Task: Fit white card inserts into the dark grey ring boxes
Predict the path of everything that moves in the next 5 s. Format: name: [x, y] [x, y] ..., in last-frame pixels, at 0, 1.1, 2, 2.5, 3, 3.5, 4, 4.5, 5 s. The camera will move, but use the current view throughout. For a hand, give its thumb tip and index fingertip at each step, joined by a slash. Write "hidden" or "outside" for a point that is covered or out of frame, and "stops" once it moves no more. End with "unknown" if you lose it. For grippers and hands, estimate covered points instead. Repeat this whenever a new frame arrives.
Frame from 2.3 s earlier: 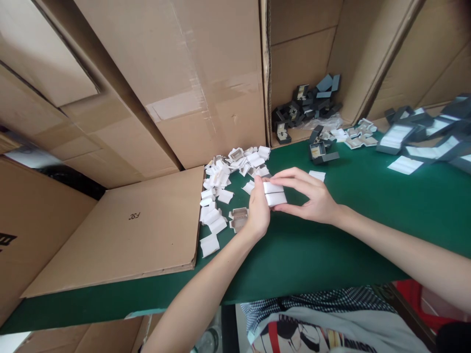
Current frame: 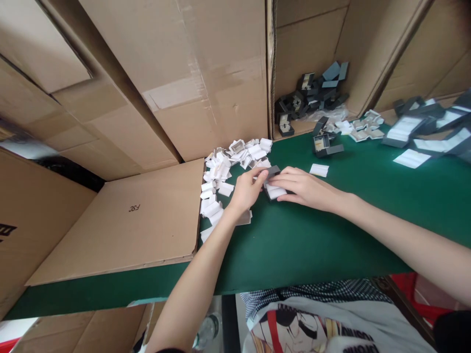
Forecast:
left hand: [268, 172]/[271, 172] [273, 196]/[268, 181] [268, 196]/[268, 183] [271, 197]/[269, 178] [278, 200]/[269, 172] [278, 201]/[270, 178] [277, 203]/[272, 180] [271, 188]/[273, 181] [272, 190]/[273, 179]
right hand: [280, 199]/[268, 188] [284, 195]/[272, 188] [283, 193]/[281, 191] [284, 190]/[280, 191] [281, 182]/[279, 186] [279, 183]/[280, 188] [277, 182]/[285, 190] [278, 185]/[280, 185] [278, 182]/[286, 187]

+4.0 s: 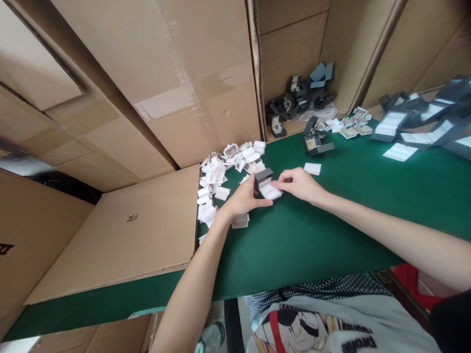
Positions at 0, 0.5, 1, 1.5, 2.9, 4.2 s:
left hand: [273, 204]/[267, 182] [266, 190]/[268, 183] [267, 192]/[268, 181] [268, 189]/[269, 182] [264, 184]/[259, 178] [270, 189]/[261, 184]

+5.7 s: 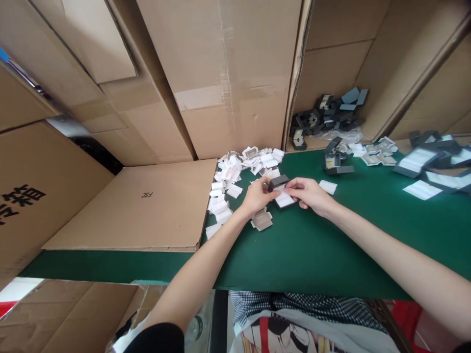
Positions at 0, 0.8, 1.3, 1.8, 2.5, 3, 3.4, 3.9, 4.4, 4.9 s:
dark grey ring box: [280, 188] [278, 186] [279, 187] [278, 188] [277, 181] [275, 184] [285, 182] [286, 180] [286, 181] [292, 173]
white slotted card insert: [284, 199] [282, 197] [280, 199] [281, 199] [283, 195] [274, 184] [284, 180] [281, 178] [283, 179] [289, 172]
left hand: [281, 194]/[275, 188] [280, 193]/[275, 189] [277, 193]/[277, 187] [277, 193]/[276, 183] [282, 204]/[285, 194] [279, 196]/[280, 182] [294, 198]/[292, 181] [293, 194]/[286, 180] [295, 195]/[288, 187] [292, 189]/[285, 177]
right hand: [281, 190]/[287, 190] [286, 190]/[285, 196] [287, 194]/[283, 195] [294, 193]/[281, 196] [298, 189]/[288, 192] [291, 192]/[285, 185] [295, 191]/[293, 185] [298, 191]/[296, 188] [297, 192]/[295, 191] [301, 184]/[309, 165]

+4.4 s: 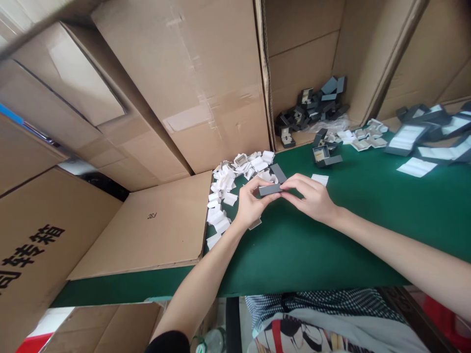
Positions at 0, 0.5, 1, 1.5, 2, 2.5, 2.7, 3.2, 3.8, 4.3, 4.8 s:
white slotted card insert: [269, 182] [273, 176] [273, 180] [275, 179] [268, 183] [272, 185] [270, 190] [274, 190] [278, 193] stops
left hand: [282, 196]/[275, 189] [278, 192]/[270, 180] [279, 193]/[271, 184] [281, 194]/[276, 182] [281, 195]/[276, 184] [280, 197]/[275, 179] [281, 200]/[273, 186] [286, 207]/[277, 189] [277, 196]/[281, 186] [276, 198]/[275, 190] [277, 199]/[273, 187]
right hand: [285, 193]/[281, 193] [286, 185]/[289, 167] [285, 189]/[282, 174] [286, 189]/[284, 178] [284, 193]/[280, 182] [285, 193]/[280, 177] [283, 195]/[277, 185] [287, 188]/[276, 184] [285, 187]/[283, 188] stops

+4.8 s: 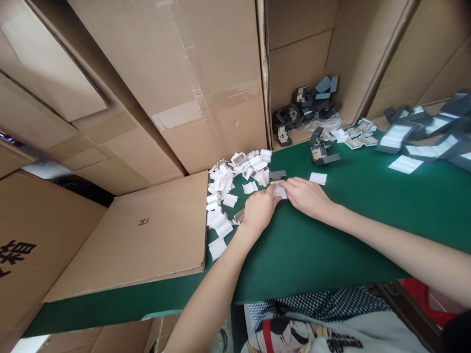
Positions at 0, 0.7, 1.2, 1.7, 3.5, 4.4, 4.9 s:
white folded card insert: hidden hidden hidden hidden [226, 206] [193, 178] [193, 178]
right hand: [288, 190]/[282, 188] [286, 191]/[283, 186] [287, 191]/[283, 186] [289, 192]/[284, 185] [228, 208]/[221, 207] [230, 192]/[229, 193] [232, 206]/[230, 204]

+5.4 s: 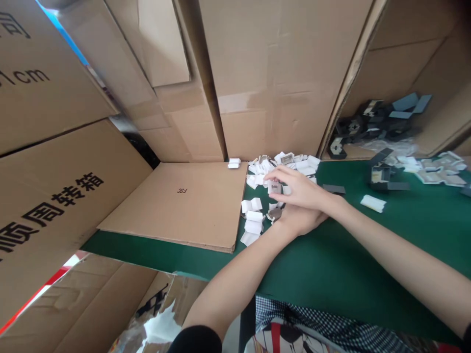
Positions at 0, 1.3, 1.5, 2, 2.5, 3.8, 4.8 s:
dark grey ring box: [333, 192] [326, 207] [328, 211] [329, 217] [330, 214] stops
white slotted card insert: hidden [328, 205] [328, 206] [331, 218] [332, 215] [328, 217] [326, 218]
white card lid insert: [276, 187] [331, 193] [334, 192] [335, 200] [330, 202] [326, 204] [327, 201]
left hand: [328, 210]/[327, 194] [320, 197]/[319, 201] [324, 199]/[322, 202] [328, 209]/[327, 206] [330, 207]/[330, 207] [325, 198]/[321, 202] [321, 204]/[323, 202]
right hand: [275, 194]/[265, 183] [342, 202]/[338, 196] [346, 197]/[343, 191] [345, 200]/[340, 198] [340, 202]/[330, 201] [330, 201]/[330, 195] [326, 204]/[331, 197]

